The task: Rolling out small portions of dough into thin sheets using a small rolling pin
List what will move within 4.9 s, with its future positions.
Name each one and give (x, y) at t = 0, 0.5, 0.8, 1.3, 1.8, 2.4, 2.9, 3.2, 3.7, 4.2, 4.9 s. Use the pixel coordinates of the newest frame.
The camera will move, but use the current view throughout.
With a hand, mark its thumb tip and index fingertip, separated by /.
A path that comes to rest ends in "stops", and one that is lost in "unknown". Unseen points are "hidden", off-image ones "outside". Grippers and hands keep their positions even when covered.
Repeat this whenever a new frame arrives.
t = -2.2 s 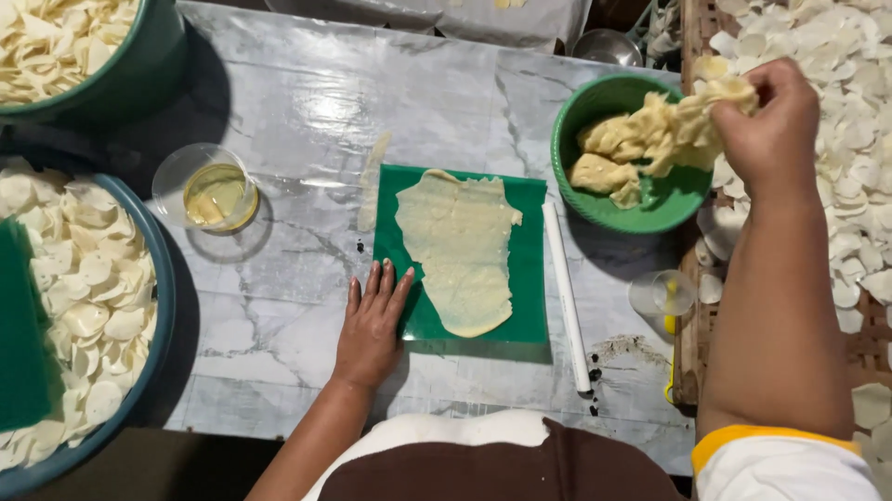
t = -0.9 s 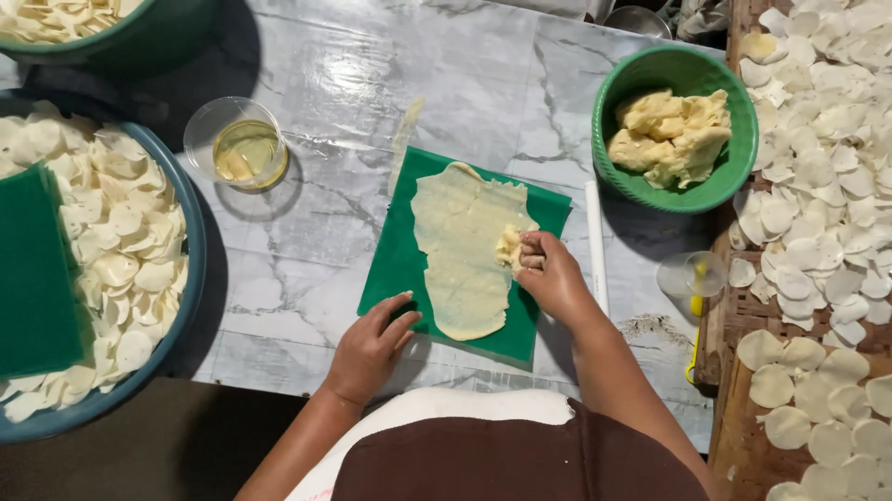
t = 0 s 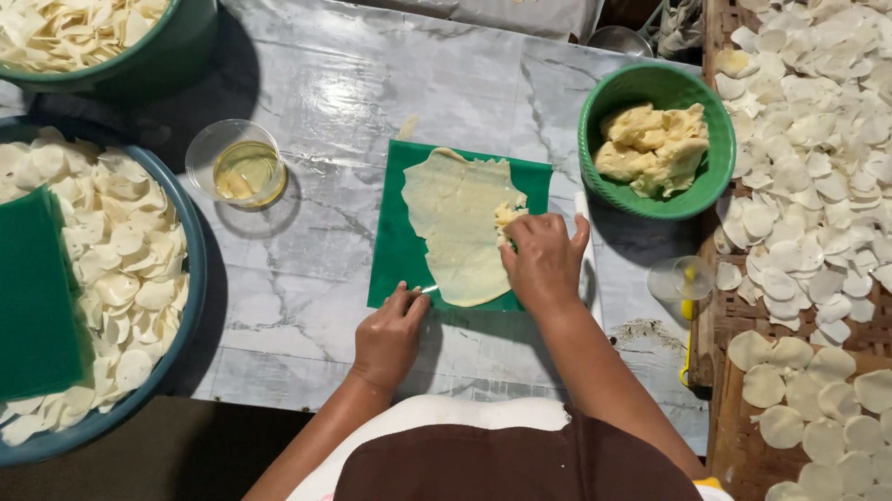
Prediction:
white rolling pin: (588, 278) (588, 278) (588, 278) (581, 260) (526, 214) (487, 234) (490, 224) (471, 236) (472, 225) (476, 218) (469, 229)
green plastic rolling sheet: (460, 232) (461, 229) (459, 228) (449, 237) (455, 238) (426, 239) stops
flat sheet of dough: (461, 225) (463, 223) (460, 221) (452, 234) (454, 233) (435, 239) stops
small ragged dough piece: (507, 220) (515, 218) (485, 237) (485, 237) (485, 237) (485, 237) (485, 237) (485, 237) (485, 237) (485, 237) hidden
left hand: (418, 304)/(423, 303) (417, 304)/(423, 299) (411, 301)/(417, 297) (395, 307)/(403, 304) (360, 260)/(340, 240) (328, 266)/(309, 231) (435, 214)/(448, 201) (415, 222)/(426, 211) (447, 202)/(435, 163) (453, 198)/(443, 156) (445, 199)/(437, 161)
right hand: (505, 248)/(507, 237) (532, 246)/(538, 229) (552, 257)/(558, 232) (573, 281)/(578, 246) (526, 246)/(534, 226) (505, 254)/(488, 229) (509, 242)/(499, 216) (512, 258)/(504, 230) (507, 224)/(527, 187) stops

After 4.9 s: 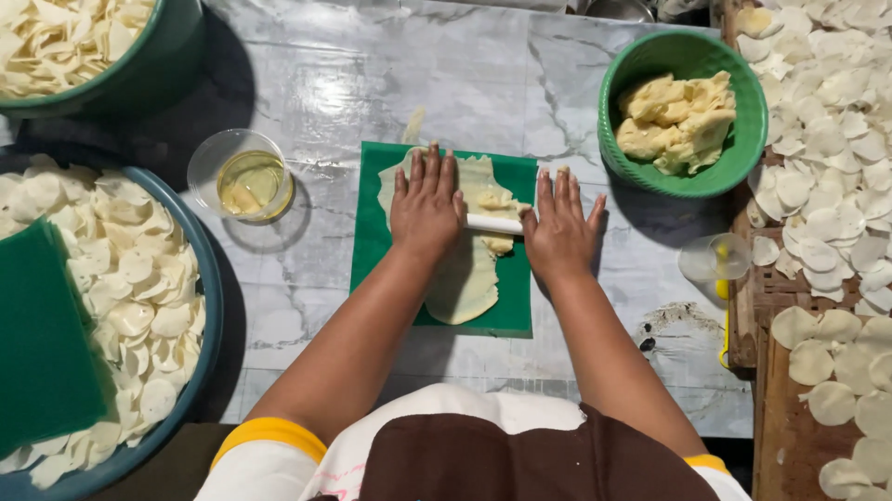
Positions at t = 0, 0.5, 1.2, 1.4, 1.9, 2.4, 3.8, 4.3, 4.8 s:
white rolling pin: (492, 224) (491, 219) (492, 217) (483, 194) (493, 194) (492, 202) (485, 202) (484, 199) (488, 215)
left hand: (462, 194)/(450, 155) (461, 187)/(450, 148) (440, 270)/(407, 212) (435, 226)/(402, 172) (456, 172)/(451, 133) (457, 184)/(439, 145) (450, 201)/(437, 160) (453, 170)/(442, 130) (458, 213)/(457, 173)
right hand: (528, 212)/(544, 174) (522, 203)/(540, 165) (546, 254)/(540, 225) (541, 224)/(532, 195) (527, 207)/(540, 165) (523, 221)/(540, 179) (535, 222)/(517, 191) (514, 185)/(530, 145) (526, 229)/(516, 206)

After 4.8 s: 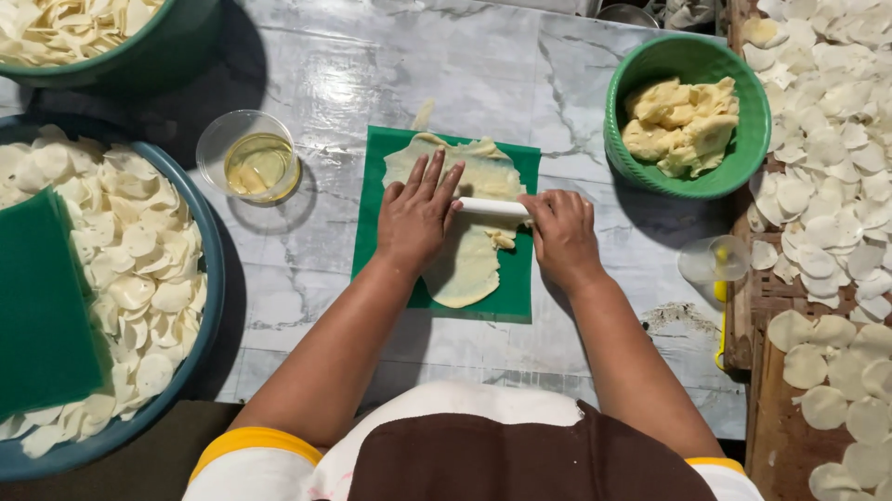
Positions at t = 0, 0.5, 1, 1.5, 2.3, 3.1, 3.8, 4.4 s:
white rolling pin: (492, 207) (488, 232) (490, 251) (496, 224) (490, 186) (485, 188) (483, 191) (473, 147)
left hand: (462, 203)/(463, 164) (462, 208)/(454, 170) (452, 247)/(453, 204) (467, 206)/(458, 171) (463, 134)/(446, 91) (458, 145)/(441, 101) (446, 187)/(424, 143) (445, 90)/(422, 55)
right hand: (529, 223)/(520, 200) (527, 231)/(526, 191) (532, 272)/(522, 242) (525, 242)/(538, 198) (516, 151)/(534, 113) (510, 166)/(529, 128) (500, 228)/(496, 179) (468, 107)/(491, 62)

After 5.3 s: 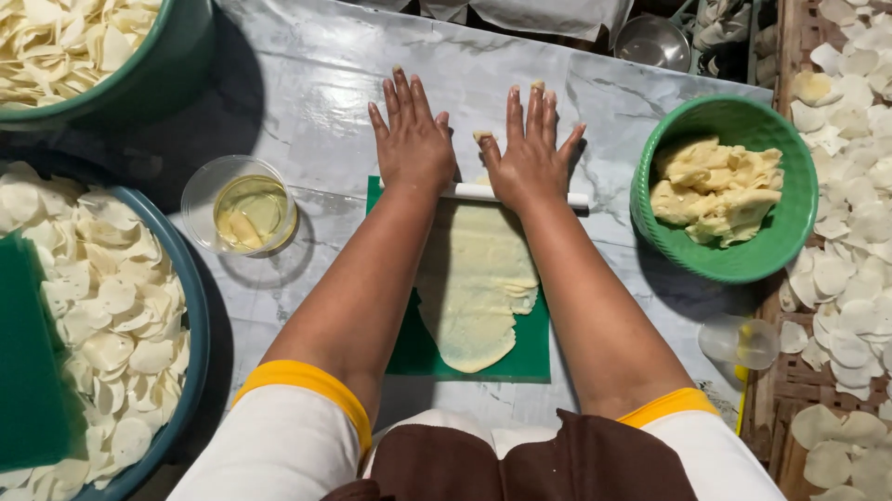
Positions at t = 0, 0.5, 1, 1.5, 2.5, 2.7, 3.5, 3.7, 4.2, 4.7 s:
white rolling pin: (485, 192) (477, 212) (475, 188) (476, 183) (463, 220) (465, 209) (462, 185) (460, 191) (462, 214) (471, 222)
left hand: (442, 115)/(412, 78) (446, 156)/(409, 109) (413, 135)/(386, 93) (387, 179)/(369, 137) (429, 159)/(407, 116) (427, 134)/(407, 87) (413, 119)/(392, 76) (413, 130)/(389, 82) (412, 185)/(386, 140) (431, 163)/(410, 113)
right hand: (481, 134)/(516, 88) (469, 186)/(523, 132) (485, 133)/(530, 100) (517, 213)/(518, 189) (489, 205)/(508, 155) (492, 176)/(513, 128) (501, 151)/(523, 109) (492, 166)/(534, 122) (492, 240)/(527, 192) (514, 186)/(542, 142)

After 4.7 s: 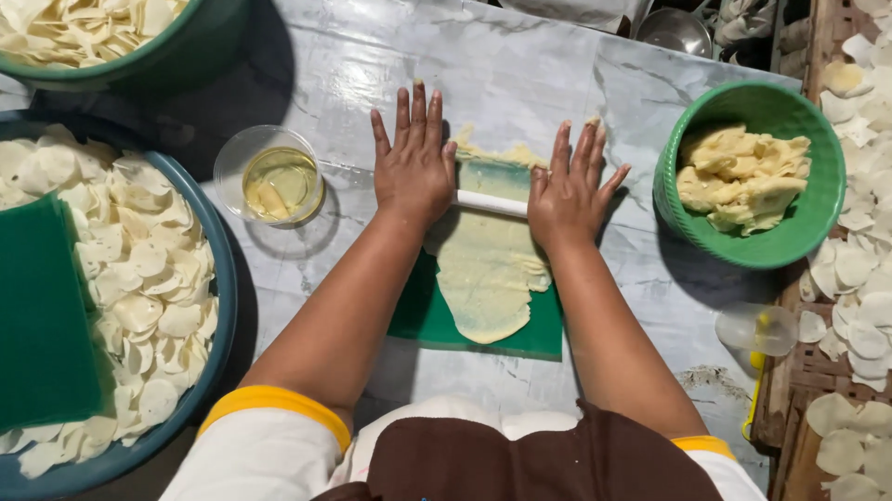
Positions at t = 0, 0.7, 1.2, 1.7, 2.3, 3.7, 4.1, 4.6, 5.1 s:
white rolling pin: (492, 203) (486, 229) (481, 256) (478, 269) (476, 285) (472, 292) (473, 291) (491, 281) (472, 313)
left hand: (456, 141)/(437, 92) (440, 164)/(420, 112) (434, 234)/(412, 174) (434, 241)/(416, 190) (433, 247)/(415, 195) (429, 241)/(409, 192) (430, 243)/(406, 195) (441, 289)/(443, 273) (467, 286)/(444, 238)
right hand: (535, 169)/(566, 126) (537, 186)/(557, 142) (522, 252)/(544, 205) (514, 259)/(534, 214) (513, 258)/(536, 213) (515, 270)/(537, 229) (518, 277)/(533, 233) (560, 309)/(540, 283) (532, 300)/(540, 257)

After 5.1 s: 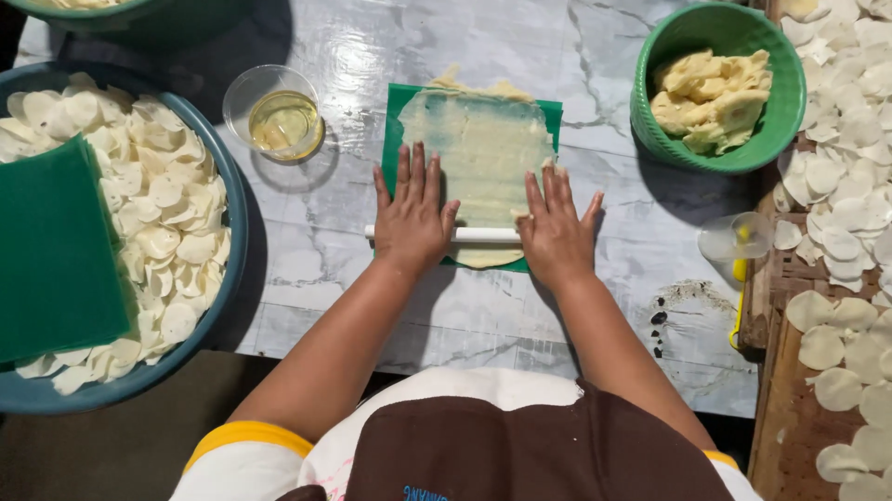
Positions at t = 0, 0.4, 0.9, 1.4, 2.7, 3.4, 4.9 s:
white rolling pin: (467, 234) (494, 283) (618, 232) (620, 226) (620, 226) (601, 212) (571, 207)
left hand: (459, 199)/(436, 157) (440, 273)/(420, 223) (412, 218)/(389, 177) (409, 214)/(380, 174) (407, 214)/(382, 174) (394, 208)/(365, 171) (530, 151)/(521, 106)
right hand: (522, 216)/(527, 174) (540, 311)/(538, 285) (606, 312)/(636, 285) (743, 123)/(734, 81) (562, 198)/(556, 194) (622, 253)/(624, 221) (581, 192)/(590, 201)

